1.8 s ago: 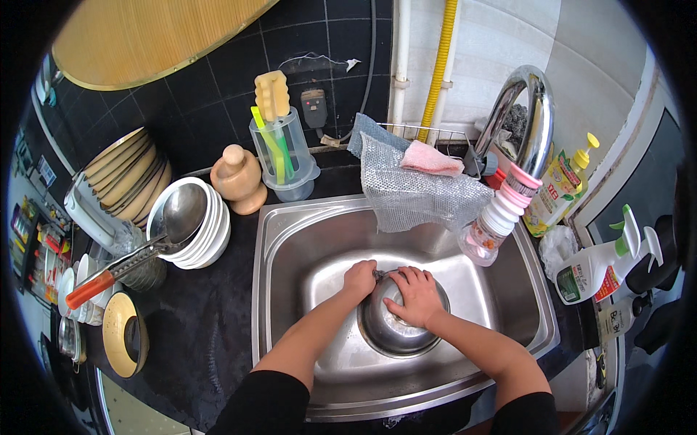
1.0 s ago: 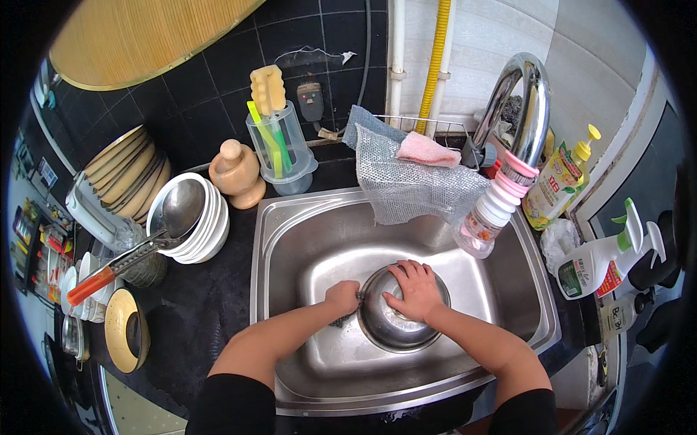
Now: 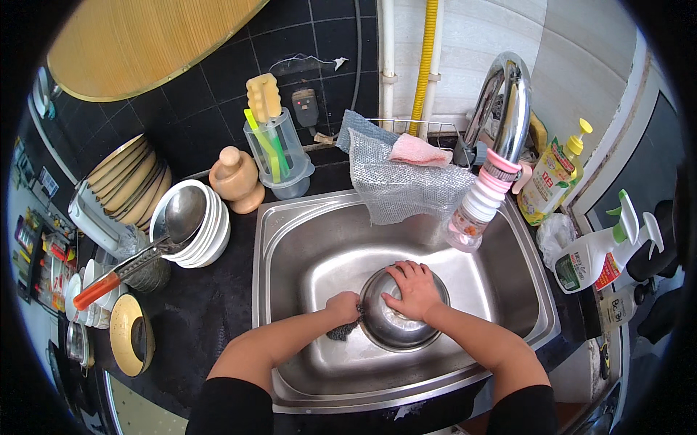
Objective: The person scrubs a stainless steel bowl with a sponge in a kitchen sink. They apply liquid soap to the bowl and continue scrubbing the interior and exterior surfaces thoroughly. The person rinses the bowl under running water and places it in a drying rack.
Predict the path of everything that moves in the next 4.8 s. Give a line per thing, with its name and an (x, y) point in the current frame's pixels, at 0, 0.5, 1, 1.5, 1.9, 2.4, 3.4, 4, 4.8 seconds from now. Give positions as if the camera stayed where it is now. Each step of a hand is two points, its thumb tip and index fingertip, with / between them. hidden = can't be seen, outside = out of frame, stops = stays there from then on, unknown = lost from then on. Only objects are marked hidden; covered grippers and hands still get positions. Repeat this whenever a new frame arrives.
dark steel wool scrubber: (343, 328) (353, 348) (344, 338) (323, 319) (319, 302) (319, 306) (334, 286) (329, 302) hidden
left hand: (355, 308)/(355, 306) (363, 331)/(359, 325) (357, 320)/(355, 312) (353, 318)/(357, 306) (349, 308)/(355, 303) (352, 309)/(358, 306) (362, 299)/(365, 298) (360, 317)/(365, 313) (358, 320)/(362, 317)

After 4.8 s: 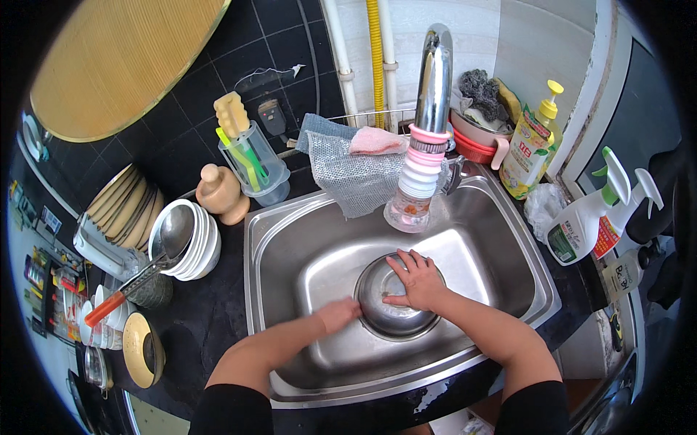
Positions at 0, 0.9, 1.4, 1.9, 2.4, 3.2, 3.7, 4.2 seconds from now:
stainless steel bowl: (399, 297) (395, 298) (396, 298) (394, 298) (394, 297) (408, 296) (408, 297) (414, 296)
dark steel wool scrubber: hidden hidden hidden hidden hidden hidden (352, 346) (369, 351)
left hand: (356, 316)/(361, 312) (351, 319)/(354, 314) (361, 336)/(364, 333) (349, 321)/(349, 318) (354, 325)/(358, 321) (360, 296)/(360, 293) (376, 331)/(374, 327) (395, 338)/(396, 333)
right hand: (387, 301)/(392, 258) (383, 302)/(387, 259) (384, 301)/(389, 259) (383, 301)/(388, 258) (384, 301)/(386, 259) (389, 304)/(387, 264) (401, 293)/(394, 256) (581, 202)/(604, 202)

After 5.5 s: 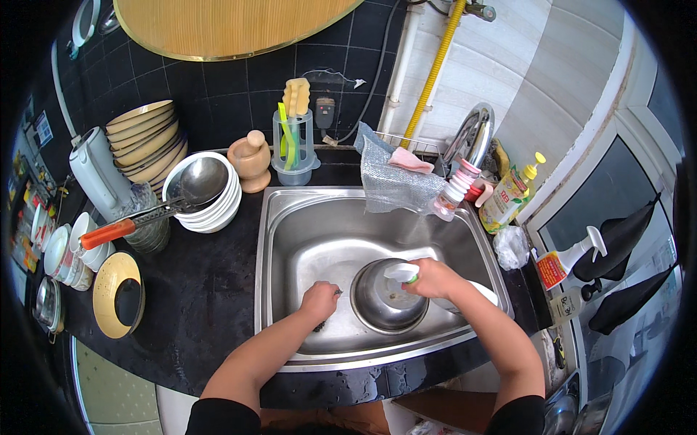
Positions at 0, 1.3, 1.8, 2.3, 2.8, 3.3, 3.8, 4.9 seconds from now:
white spray bottle with green trigger: (457, 293) (407, 290) (409, 288) (433, 293) (432, 298) (438, 301) (435, 299) (452, 286)
right hand: (409, 288)/(406, 276) (384, 274)/(388, 266) (387, 270)/(392, 262) (380, 289)/(379, 280) (376, 302)/(376, 292) (382, 309)/(378, 299) (378, 297)/(377, 286) (442, 248)/(442, 231)

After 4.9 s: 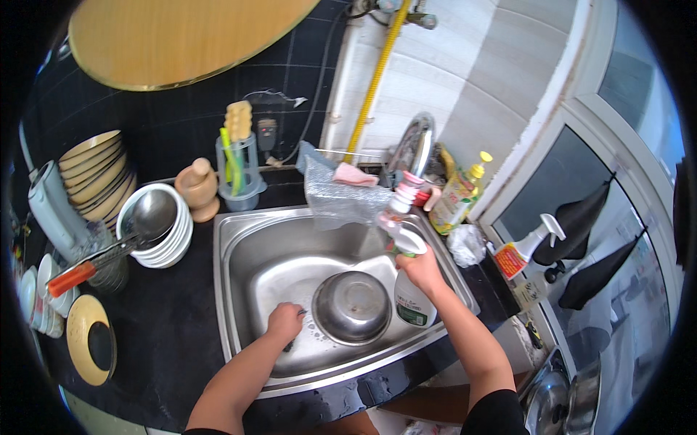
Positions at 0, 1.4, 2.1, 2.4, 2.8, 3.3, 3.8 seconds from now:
dark steel wool scrubber: (290, 341) (297, 337) (327, 282) (311, 310) (290, 305) (306, 330) (302, 342)
white spray bottle with green trigger: (414, 291) (497, 264) stops
left hand: (304, 316)/(302, 314) (309, 312)/(308, 307) (342, 307)/(354, 294) (304, 293)/(306, 279) (300, 296)/(302, 293) (314, 318)/(314, 312) (317, 323)/(317, 314)
right hand: (399, 257)/(396, 240) (370, 320)/(368, 285) (359, 327)/(363, 282) (341, 327)/(346, 280) (338, 316)/(354, 271) (343, 291)/(374, 268) (339, 303)/(359, 269)

